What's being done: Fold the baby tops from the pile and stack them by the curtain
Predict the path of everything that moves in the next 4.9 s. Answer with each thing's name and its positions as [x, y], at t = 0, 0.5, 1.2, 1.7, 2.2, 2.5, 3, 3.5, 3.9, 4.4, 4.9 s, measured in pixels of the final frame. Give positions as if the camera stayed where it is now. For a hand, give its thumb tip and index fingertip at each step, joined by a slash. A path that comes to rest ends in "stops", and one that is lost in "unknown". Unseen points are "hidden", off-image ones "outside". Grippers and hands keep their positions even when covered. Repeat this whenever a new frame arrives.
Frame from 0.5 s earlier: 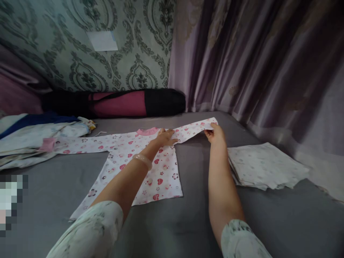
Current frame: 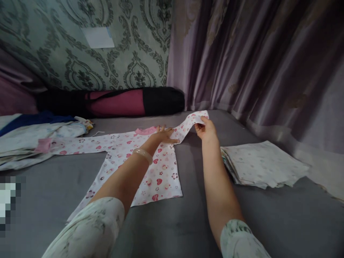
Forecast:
left hand: [179, 142]/[176, 131] [172, 136]/[169, 127] [140, 133]/[138, 131] [138, 133]/[139, 130] [126, 134]/[125, 130] [124, 137]/[123, 134] [122, 140]/[124, 136] [121, 141]/[124, 139] [131, 137]/[131, 131] [136, 141]/[135, 135] [136, 140]/[133, 135]
right hand: [200, 115]/[203, 117] [182, 117]/[184, 117] [161, 126]/[157, 126] [189, 120]/[181, 121] [176, 126]/[172, 126] [168, 137]/[165, 130] [166, 138]/[165, 131] [167, 138]/[167, 131] [152, 136]/[152, 128] [138, 141]/[136, 135] [148, 136]/[157, 130]

